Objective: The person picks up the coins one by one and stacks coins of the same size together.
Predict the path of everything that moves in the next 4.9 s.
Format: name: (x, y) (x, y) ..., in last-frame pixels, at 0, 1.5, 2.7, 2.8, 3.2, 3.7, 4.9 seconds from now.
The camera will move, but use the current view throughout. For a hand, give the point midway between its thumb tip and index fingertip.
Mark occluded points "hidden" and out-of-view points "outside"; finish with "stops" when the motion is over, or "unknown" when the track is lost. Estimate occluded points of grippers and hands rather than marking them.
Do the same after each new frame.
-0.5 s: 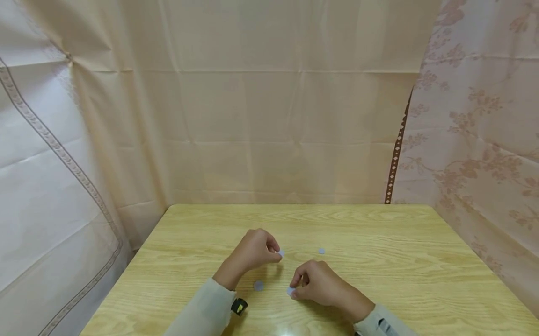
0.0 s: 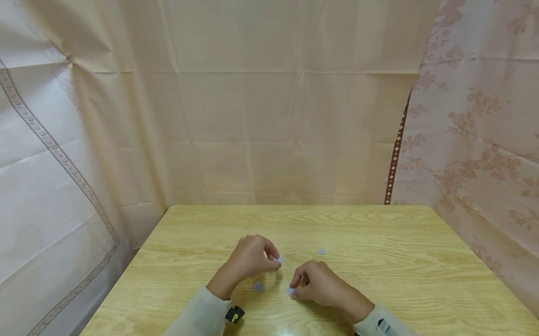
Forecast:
large silver coin: (280, 261) (287, 286) (287, 291) stops
left hand: (279, 263) (284, 288) (285, 293) (285, 294) (281, 292) (285, 292) (286, 292)

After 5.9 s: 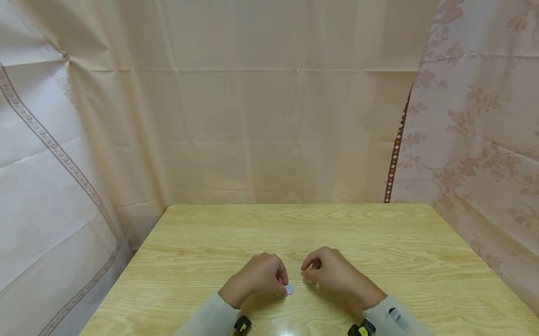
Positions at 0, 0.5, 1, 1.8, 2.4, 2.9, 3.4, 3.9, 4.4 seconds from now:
small silver coin: hidden (324, 276) (324, 276) (322, 278) (323, 278) (322, 284) stops
right hand: (304, 272) (314, 258) (322, 256) (323, 276) (324, 277) (325, 280) stops

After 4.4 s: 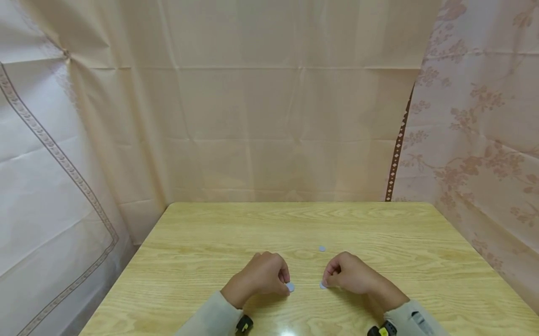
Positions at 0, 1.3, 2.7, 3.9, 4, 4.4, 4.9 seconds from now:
small silver coin: (322, 248) (322, 248) hidden (318, 240) (318, 240) (318, 253) (316, 272)
left hand: (289, 290) (315, 249) (322, 252) (320, 242) (320, 242) (319, 255) (317, 275)

